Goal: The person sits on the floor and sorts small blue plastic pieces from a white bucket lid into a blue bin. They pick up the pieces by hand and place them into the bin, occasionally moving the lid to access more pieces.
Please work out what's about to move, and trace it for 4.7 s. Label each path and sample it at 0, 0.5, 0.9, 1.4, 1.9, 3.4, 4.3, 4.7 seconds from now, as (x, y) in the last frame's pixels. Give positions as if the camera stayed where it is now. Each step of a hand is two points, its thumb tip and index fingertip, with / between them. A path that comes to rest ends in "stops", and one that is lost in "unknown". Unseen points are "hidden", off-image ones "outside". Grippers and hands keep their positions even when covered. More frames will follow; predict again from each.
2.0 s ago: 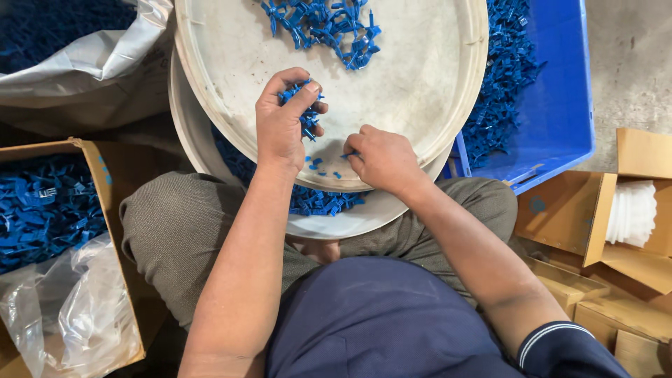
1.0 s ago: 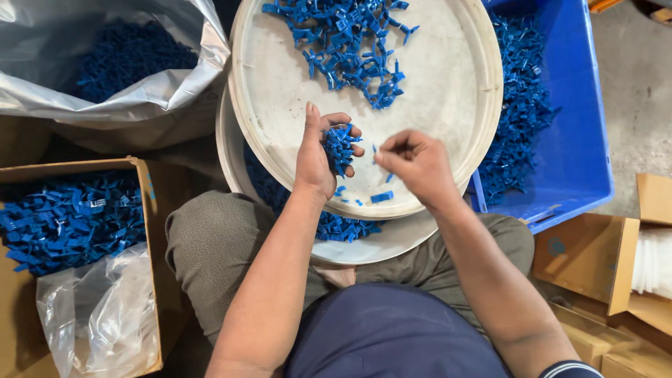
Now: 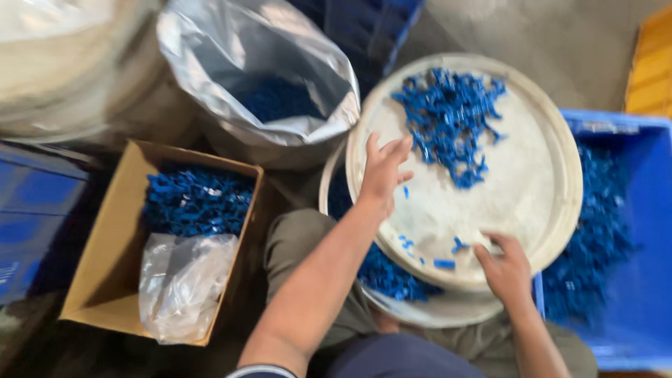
flat blue plastic piece: (444, 264) (449, 281) (441, 300) hidden hidden hidden hidden hidden
cluster of blue plastic pieces: hidden hidden (473, 186) (438, 195) (462, 220) (462, 220) hidden hidden
left hand: (403, 146)/(381, 138) (443, 172)/(435, 167) (441, 171)/(435, 165) (429, 206)/(434, 176) (422, 224)/(427, 208) (438, 233)/(437, 229) (443, 172)/(442, 168) (454, 178)/(446, 180)
right hand: (475, 252)/(485, 237) (435, 287)/(437, 281) (442, 304)/(441, 289) (431, 224)/(444, 197) (485, 231)/(489, 223) (446, 238)/(453, 227) (444, 214)/(450, 204) (481, 228)/(478, 228)

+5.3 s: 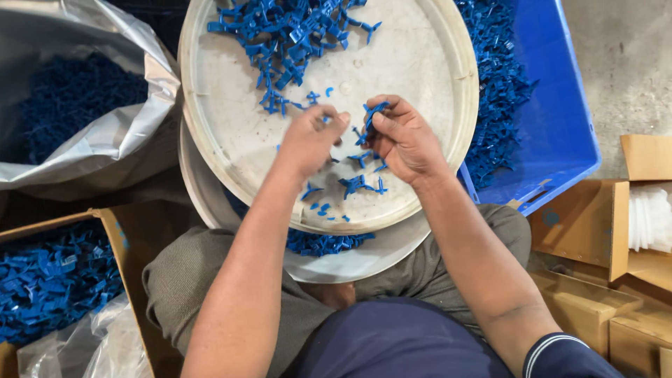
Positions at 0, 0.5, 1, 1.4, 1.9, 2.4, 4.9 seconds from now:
handful of blue plastic pieces: (329, 121) (341, 119) (317, 100) (313, 113) (299, 90) (320, 105) hidden
left hand: (350, 115)/(345, 124) (353, 98)/(346, 124) (319, 76)/(320, 93) (341, 103)/(326, 115) (313, 85)/(316, 87) (340, 99)/(340, 102) unknown
right hand: (376, 116)/(372, 101) (368, 103)/(374, 93) (377, 145)/(371, 128) (349, 142)/(348, 132) (412, 129)/(410, 121) (368, 182)/(372, 174) (373, 191)/(373, 171)

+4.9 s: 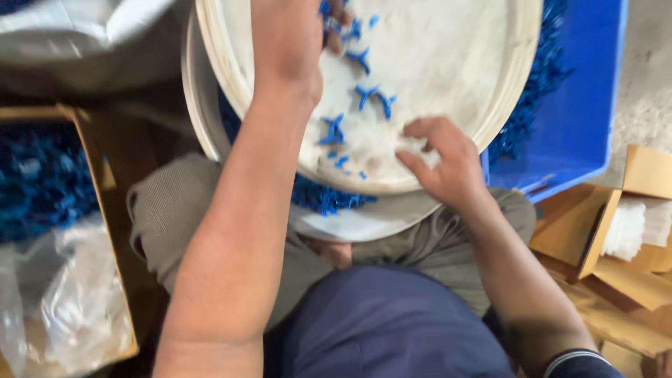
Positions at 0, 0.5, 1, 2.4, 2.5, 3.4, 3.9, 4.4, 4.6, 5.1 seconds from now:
handful of blue plastic pieces: hidden (323, 1) hidden (348, 47) (347, 47) (316, 12) outside outside outside outside
cluster of blue plastic pieces: hidden hidden hidden hidden hidden hidden hidden outside outside (387, 65)
small blue plastic scraps: hidden hidden hidden (423, 38) (423, 35) (374, 145) (368, 202) hidden hidden hidden
right hand: (396, 160)/(401, 138) (349, 69)/(375, 10) (380, 85)/(394, 62) (398, 39)/(398, 30) (400, 37)/(400, 29) (376, 161)/(369, 134) (391, 224)/(371, 210) outside outside (390, 130)/(388, 116)

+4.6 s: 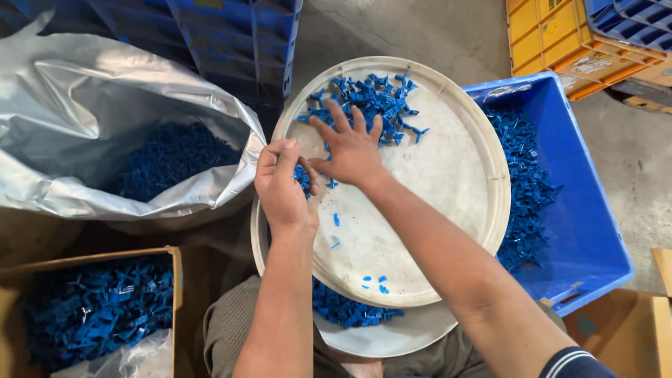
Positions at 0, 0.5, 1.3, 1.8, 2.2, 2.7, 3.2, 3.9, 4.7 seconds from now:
cluster of blue plastic pieces: (341, 121) (392, 209) (400, 208) stops
handful of blue plastic pieces: hidden hidden (382, 289) (371, 279) (370, 272) (369, 270) (369, 270) (368, 262) (367, 254)
blue plastic piece: hidden hidden hidden hidden hidden (427, 253) (391, 247) hidden hidden
left hand: (290, 142)/(291, 146) (320, 150)/(312, 150) (394, 261)/(393, 260) (384, 259)/(384, 265) (381, 252)/(376, 250) (380, 242)/(380, 242) (381, 249)/(381, 252) (372, 236)/(363, 234) (383, 248)/(380, 240)
right hand: (313, 165)/(315, 124) (402, 257)/(399, 247) (432, 249)/(440, 242) (421, 252)/(423, 245) (447, 250)/(448, 237) (419, 262)/(420, 249) (400, 264)/(403, 246) (393, 258)/(395, 252) (403, 262)/(406, 259)

